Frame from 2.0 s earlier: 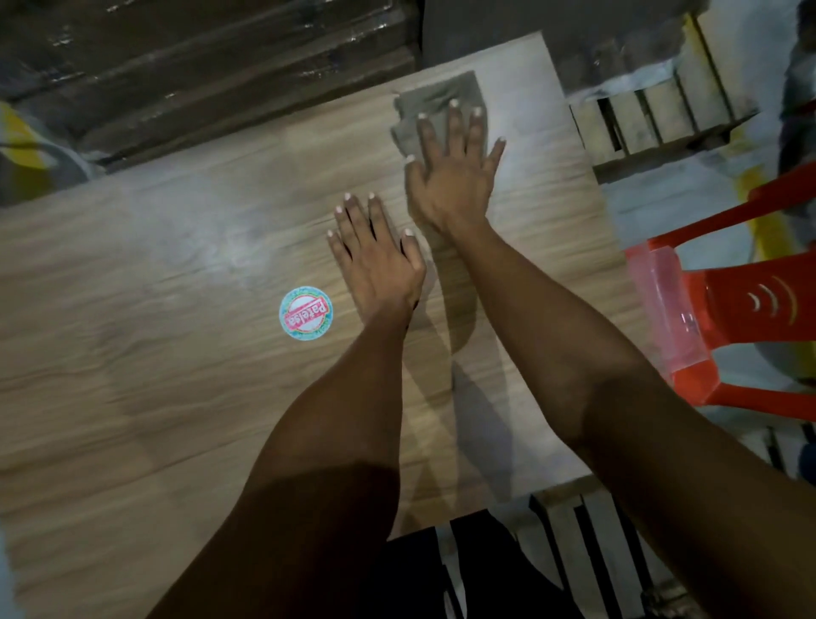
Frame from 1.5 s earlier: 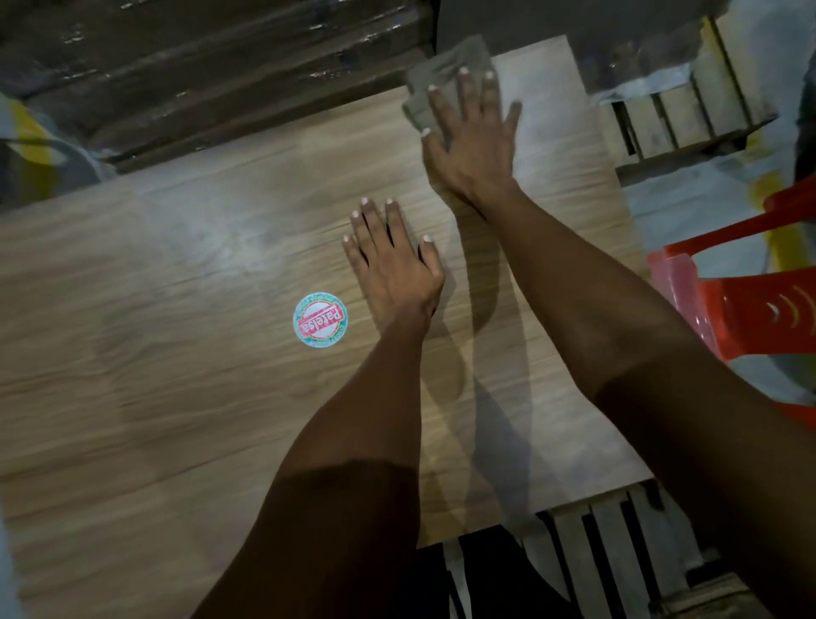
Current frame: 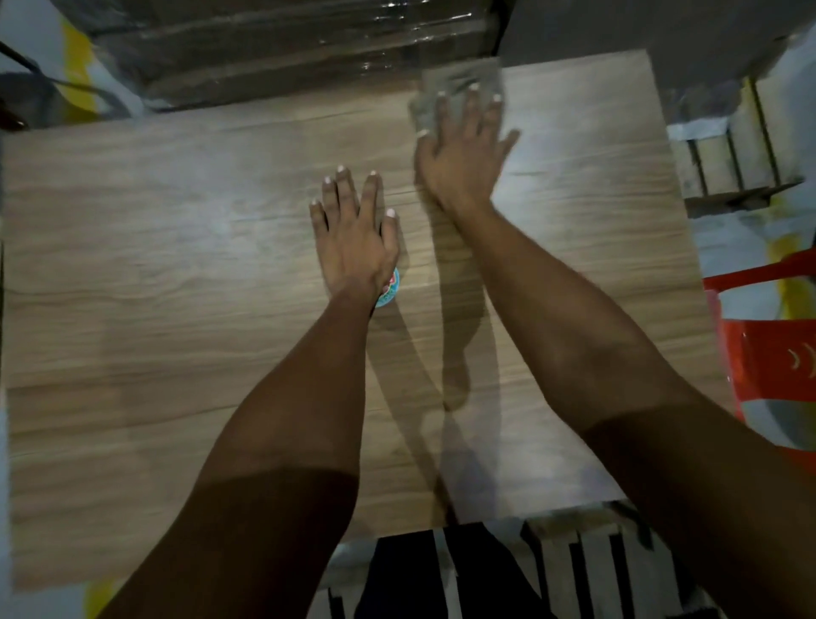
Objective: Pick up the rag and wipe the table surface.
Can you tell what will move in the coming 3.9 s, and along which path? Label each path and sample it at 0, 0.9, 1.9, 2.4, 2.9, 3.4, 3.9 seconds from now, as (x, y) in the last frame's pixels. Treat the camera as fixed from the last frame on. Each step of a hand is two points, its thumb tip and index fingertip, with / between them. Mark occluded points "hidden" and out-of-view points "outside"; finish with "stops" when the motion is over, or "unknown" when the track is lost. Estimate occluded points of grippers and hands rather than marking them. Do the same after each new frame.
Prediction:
gray-green folded rag: (459, 102) (530, 179) (559, 332) (558, 401) (544, 440) (461, 450) (417, 418)
left hand: (385, 214)/(365, 177) (380, 211)/(360, 174) (399, 230)/(393, 213) (423, 306)/(391, 267) (393, 425)/(381, 381) (299, 453)/(292, 412) (242, 388)/(234, 354)
right hand: (430, 137)/(450, 100) (491, 206)/(518, 175) (517, 358)/(547, 320) (512, 430)/(548, 389) (499, 465)/(532, 425) (420, 478)/(454, 434) (372, 439)/(412, 401)

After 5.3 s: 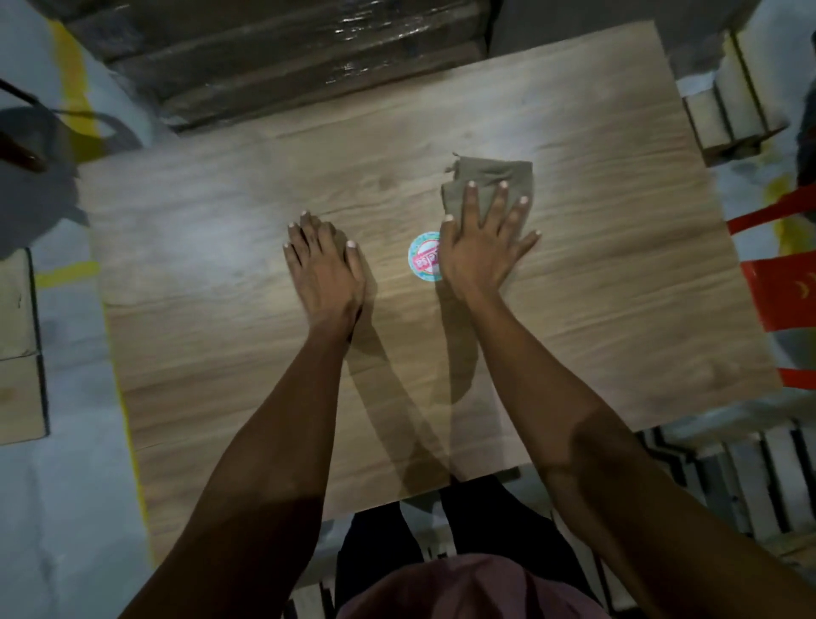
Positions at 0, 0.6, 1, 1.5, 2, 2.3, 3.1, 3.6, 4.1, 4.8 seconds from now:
gray-green folded rag: (488, 195) (393, 142) (402, 106) (363, 111) (308, 131) (329, 137) (343, 214) (355, 275) (343, 343) (367, 418)
left hand: (346, 245)/(321, 226) (345, 236)/(321, 219) (346, 235)/(324, 219) (303, 244)/(283, 219) (254, 270)/(232, 243) (250, 272)/(229, 243) (253, 268)/(232, 240) (249, 269)/(228, 239) (251, 268)/(231, 238) (274, 302)/(254, 266)
right hand: (454, 222)/(477, 190) (376, 182)/(384, 146) (373, 136)/(389, 102) (343, 145)/(351, 108) (294, 167)/(302, 130) (307, 171)/(321, 136) (321, 249)/(335, 212) (329, 313)/(344, 275) (322, 383)/(332, 342) (341, 456)/(357, 416)

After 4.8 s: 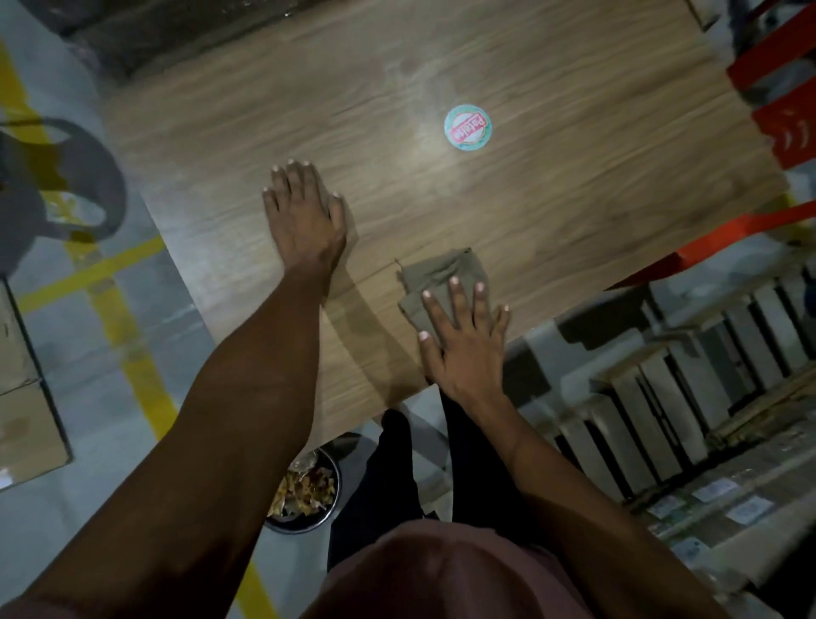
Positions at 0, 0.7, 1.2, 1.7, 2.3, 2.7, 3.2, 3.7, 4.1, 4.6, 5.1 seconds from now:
gray-green folded rag: (445, 290) (397, 326) (396, 293) (355, 274) (311, 217) (299, 156) (269, 100) (227, 59) (230, 51) (234, 70) (197, 87)
left hand: (331, 198)/(302, 171) (322, 342)/(292, 321) (308, 355)/(295, 321) (285, 349)/(255, 318) (251, 278)/(237, 253) (224, 225)/(197, 203) (223, 212)/(192, 191) (224, 209)/(190, 189) (224, 208)/(191, 188) (222, 208)/(189, 187) (225, 105)/(205, 89)
right hand: (427, 332)/(435, 290) (389, 369)/(385, 328) (381, 327)/(388, 287) (333, 312)/(342, 272) (302, 255)/(303, 216) (288, 193)/(291, 156) (253, 138)/(260, 102) (216, 103)/(218, 67) (224, 91)/(224, 55) (221, 109)/(226, 71) (288, 97)/(285, 70)

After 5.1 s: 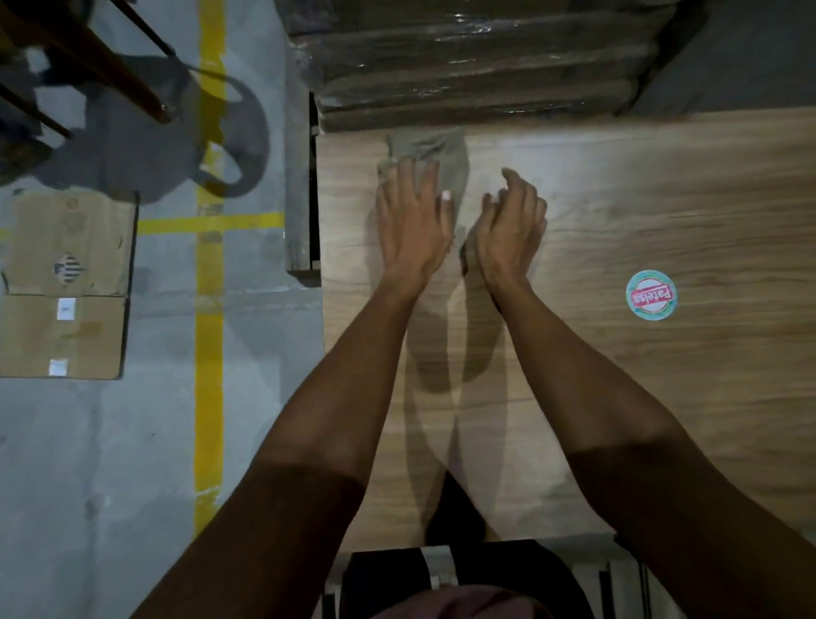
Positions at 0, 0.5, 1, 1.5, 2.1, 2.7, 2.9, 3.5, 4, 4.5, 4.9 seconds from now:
gray-green folded rag: (425, 168) (362, 185) (355, 165) (358, 207) (352, 277) (367, 352) (366, 370) (344, 422) (364, 473) (405, 482) (434, 470)
left hand: (442, 195)/(427, 169) (392, 196)/(377, 161) (386, 173)/(371, 139) (388, 219)/(374, 184) (384, 291)/(368, 254) (399, 372)/(388, 331) (395, 392)/(388, 349) (372, 438)/(360, 397) (401, 486)/(381, 445) (366, 468)/(369, 439) (422, 440)/(427, 413)
right hand: (498, 203)/(505, 176) (492, 213)/(498, 193) (490, 207)/(496, 190) (492, 217)/(495, 195) (487, 256)/(495, 231) (465, 315)/(478, 287) (457, 350)/(470, 324) (459, 423)/(474, 391) (481, 475)/(489, 441) (377, 500)/(396, 445) (387, 494)/(429, 433)

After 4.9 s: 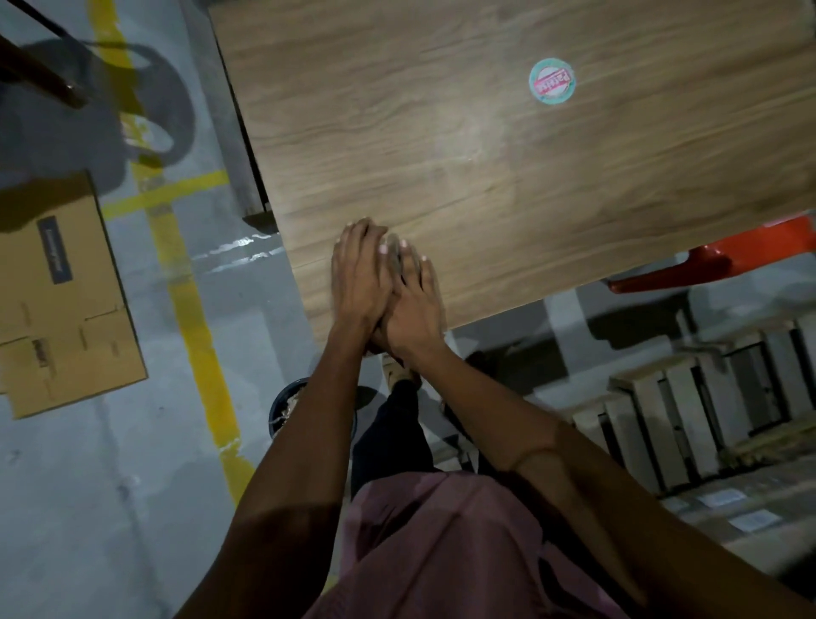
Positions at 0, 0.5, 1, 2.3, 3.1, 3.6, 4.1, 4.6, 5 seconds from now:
gray-green folded rag: (399, 281) (523, 238) (712, 187) (651, 150) (328, 253) (407, 225) (566, 162) (729, 115) outside
left hand: (378, 247)/(380, 233) (430, 217)/(423, 195) (588, 216)/(561, 190) (559, 172)/(533, 148) (298, 269)/(283, 249) (366, 234)/(356, 211) (530, 179)/(518, 156) (674, 127)/(656, 106) (749, 105)/(723, 84)
right hand: (362, 310)/(386, 249) (498, 249)/(515, 208) (689, 183)/(708, 147) (660, 132)/(635, 119) (313, 249)/(322, 218) (390, 225)/(399, 189) (543, 173)/(559, 131) (713, 105)/(727, 74) outside

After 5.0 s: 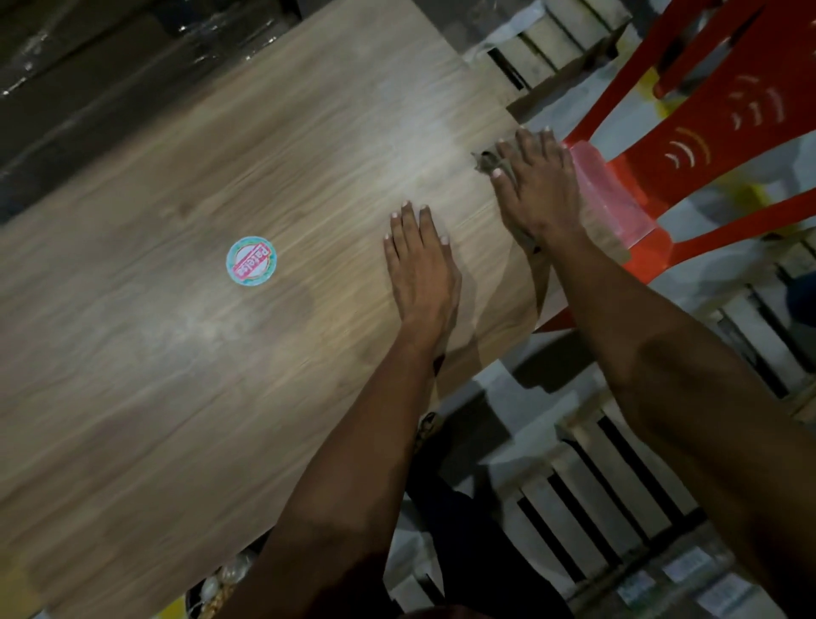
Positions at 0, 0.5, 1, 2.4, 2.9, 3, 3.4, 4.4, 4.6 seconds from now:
gray-green folded rag: (520, 191) (324, 314) (66, 454) (225, 296) (395, 186) (423, 164) (483, 127) (73, 406) outside
left hand: (435, 239)/(418, 213) (241, 349)/(221, 328) (4, 500)/(9, 473) (171, 343)/(149, 322) (307, 256)/(282, 235) (325, 246)/(298, 225) (339, 237)/(322, 216) (1, 437)/(8, 413) outside
right hand: (500, 168)/(509, 139) (305, 291)/(316, 263) (15, 456)/(46, 410) (205, 306)/(210, 265) (376, 185)/(383, 151) (404, 162)/(409, 127) (473, 112)/(479, 103) (90, 391)/(115, 381) outside

